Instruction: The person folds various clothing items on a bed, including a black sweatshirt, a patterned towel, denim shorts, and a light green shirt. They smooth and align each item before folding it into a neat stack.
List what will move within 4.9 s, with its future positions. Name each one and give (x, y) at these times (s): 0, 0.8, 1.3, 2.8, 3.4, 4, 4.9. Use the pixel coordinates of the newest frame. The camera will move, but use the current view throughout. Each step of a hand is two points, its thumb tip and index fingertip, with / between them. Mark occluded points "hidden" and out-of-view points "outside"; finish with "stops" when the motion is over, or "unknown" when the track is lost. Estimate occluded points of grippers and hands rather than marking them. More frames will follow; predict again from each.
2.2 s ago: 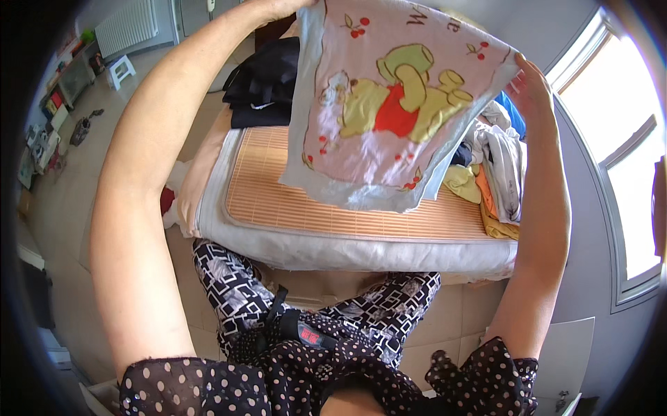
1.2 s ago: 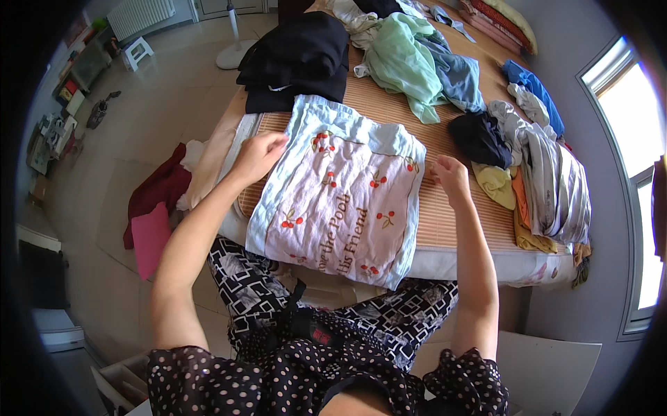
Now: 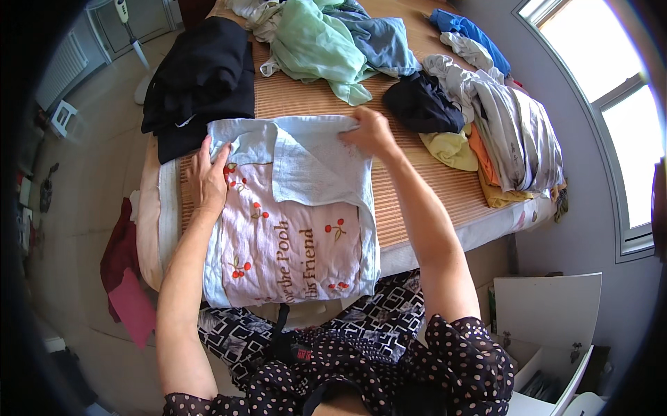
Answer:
Winnie the Pooh patterned towel: (292, 213) (284, 213) (281, 222) (282, 212) (287, 212) (256, 198) (223, 195)
left hand: (216, 164)/(227, 144) (210, 146)/(207, 137) (205, 177)/(206, 159) (219, 212)/(211, 182) (211, 236)/(198, 217) (188, 203)/(180, 190) (152, 177)/(142, 156)
right hand: (344, 139)/(351, 125) (359, 146)/(359, 145) (376, 170)/(382, 154) (352, 177)/(358, 151) (356, 212)/(364, 180) (391, 182)/(398, 167) (391, 184)/(398, 167)

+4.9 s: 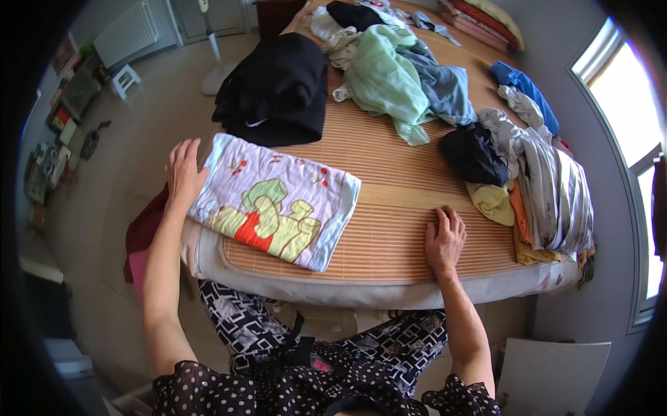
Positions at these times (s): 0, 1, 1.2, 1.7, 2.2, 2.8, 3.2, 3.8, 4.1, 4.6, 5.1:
Winnie the Pooh patterned towel: (275, 201) (247, 196) stops
frayed denim shorts: (445, 89) (445, 89) (445, 89) (455, 102) (590, 114) (375, 221) (368, 229) (399, 252) (409, 136) (316, 215) (305, 227)
light green shirt: (386, 78) (412, 138) (391, 155) (381, 139) (407, 155) (390, 158) stops
left hand: (209, 165)/(204, 144) (353, 233)/(357, 228) (345, 226)/(356, 204) (344, 223)/(349, 195) (345, 218)/(349, 193) (274, 203)/(281, 193) (331, 229)/(319, 191) (306, 203)/(314, 187) (227, 37)/(234, 31) (174, 215)/(171, 212) (185, 254)/(208, 248)
right hand: (432, 225)/(441, 211) (427, 226)/(439, 210) (433, 219)/(443, 206) (491, 106)/(494, 106) unknown

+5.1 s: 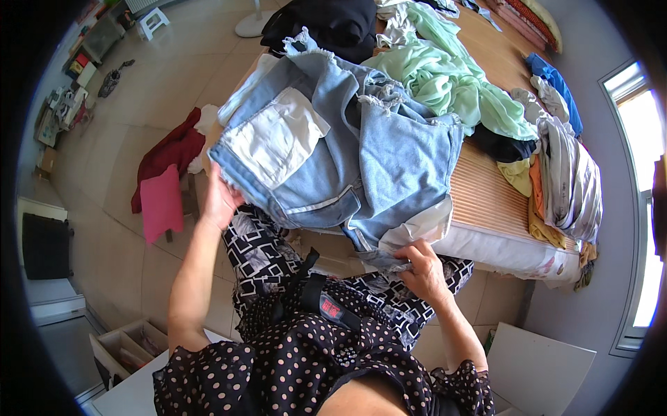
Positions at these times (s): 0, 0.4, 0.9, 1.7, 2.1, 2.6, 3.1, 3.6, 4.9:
frayed denim shorts: (339, 151) (331, 153) (334, 155) (329, 157) (329, 161) (313, 175) (308, 173) (304, 176) (317, 179)
left hand: (211, 162)/(234, 161) (234, 199)/(253, 187) (253, 199)/(276, 190) (257, 178)/(278, 169) (246, 170)/(264, 160) (234, 168)/(251, 157) (228, 166)/(244, 155) (225, 164)/(240, 153) (286, 116)/(296, 102)
right hand: (403, 271)/(401, 256) (422, 197)/(420, 177) (456, 205)/(461, 199) (437, 177)/(443, 160) (400, 217)/(405, 213) (375, 238)/(380, 235) (364, 250)/(371, 247) (362, 257)/(366, 254) (350, 284)/(349, 279)

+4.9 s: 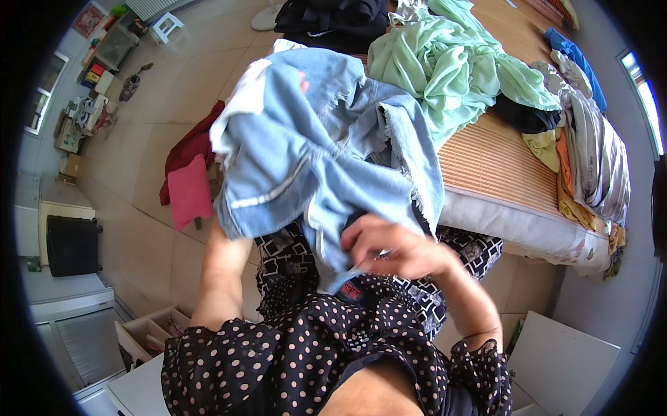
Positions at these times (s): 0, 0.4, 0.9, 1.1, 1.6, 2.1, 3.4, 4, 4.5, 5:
frayed denim shorts: (328, 156) (370, 99) (367, 104) (358, 101) (342, 109) (355, 105) (381, 108) (394, 126) (370, 128) (384, 126)
left hand: (287, 93)/(297, 80) (303, 76)/(331, 90) (317, 94)/(319, 80) (235, 14)/(236, 9) (266, 17)/(273, 7) (285, 39)/(290, 1) (282, 18)/(287, 18) (321, 148)/(322, 121) (267, 117)/(267, 99) (310, 160)/(307, 157)
right hand: (365, 261)/(364, 256) (485, 77)/(488, 77) (408, 148)/(399, 139) (445, 204)/(443, 205) (410, 148)/(404, 134) (447, 81)/(439, 71) (488, 63)/(484, 69) (480, 134)/(474, 132) (473, 148)/(479, 131) (478, 136)/(467, 130)

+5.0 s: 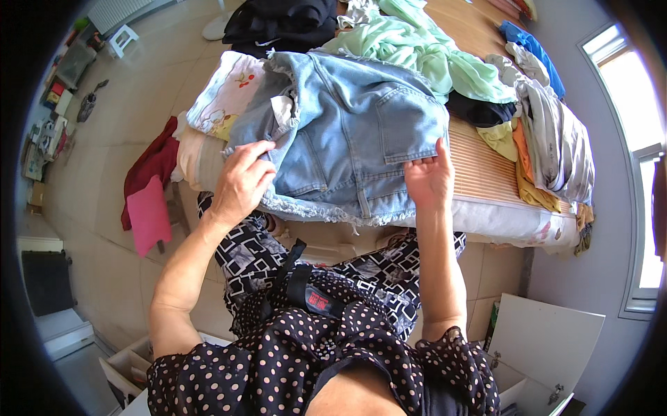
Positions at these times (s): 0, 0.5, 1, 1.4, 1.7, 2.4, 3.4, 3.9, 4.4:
frayed denim shorts: (344, 135) (336, 130) (326, 137) (336, 148) (337, 145) (299, 155) (312, 172) (311, 175) (269, 218)
left hand: (272, 172)/(269, 170) (312, 210)/(316, 192) (255, 173)/(240, 151) (285, 198)/(296, 190) (271, 172)/(281, 173) (229, 202)/(249, 182) (224, 208)/(251, 178) (237, 222)/(247, 202) (236, 262)/(249, 241)
right hand: (440, 140)/(429, 134) (443, 116)/(431, 97) (455, 143)/(435, 126) (432, 178)/(417, 167) (428, 187)/(418, 177) (349, 178)/(332, 161) (411, 195)/(415, 191) (410, 199)/(413, 196) (272, 280)/(257, 268)

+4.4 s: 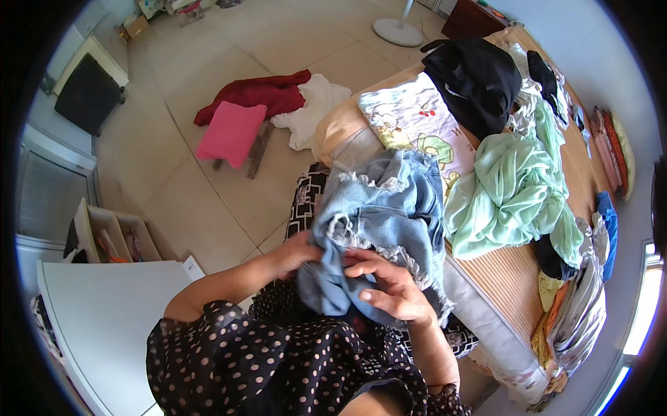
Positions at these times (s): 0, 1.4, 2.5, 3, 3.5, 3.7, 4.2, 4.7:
frayed denim shorts: (377, 234) (325, 92) stops
light green shirt: (516, 192) (506, 193) (495, 218) (488, 257) (504, 259) (480, 276) (485, 274) (498, 276)
left hand: (327, 251)/(341, 238) (418, 196)/(433, 187) (398, 227)/(406, 220) (372, 221)/(380, 221) (325, 187)/(326, 195) (340, 238)/(337, 237) (374, 266)/(376, 261) (419, 251)/(428, 247)
right hand: (367, 291)/(359, 273) (517, 283)/(521, 281) (490, 275)/(491, 262) (491, 389)/(495, 388) (499, 314)/(499, 306) (503, 402)/(505, 394) (518, 289)/(533, 281) (531, 369)/(532, 367)

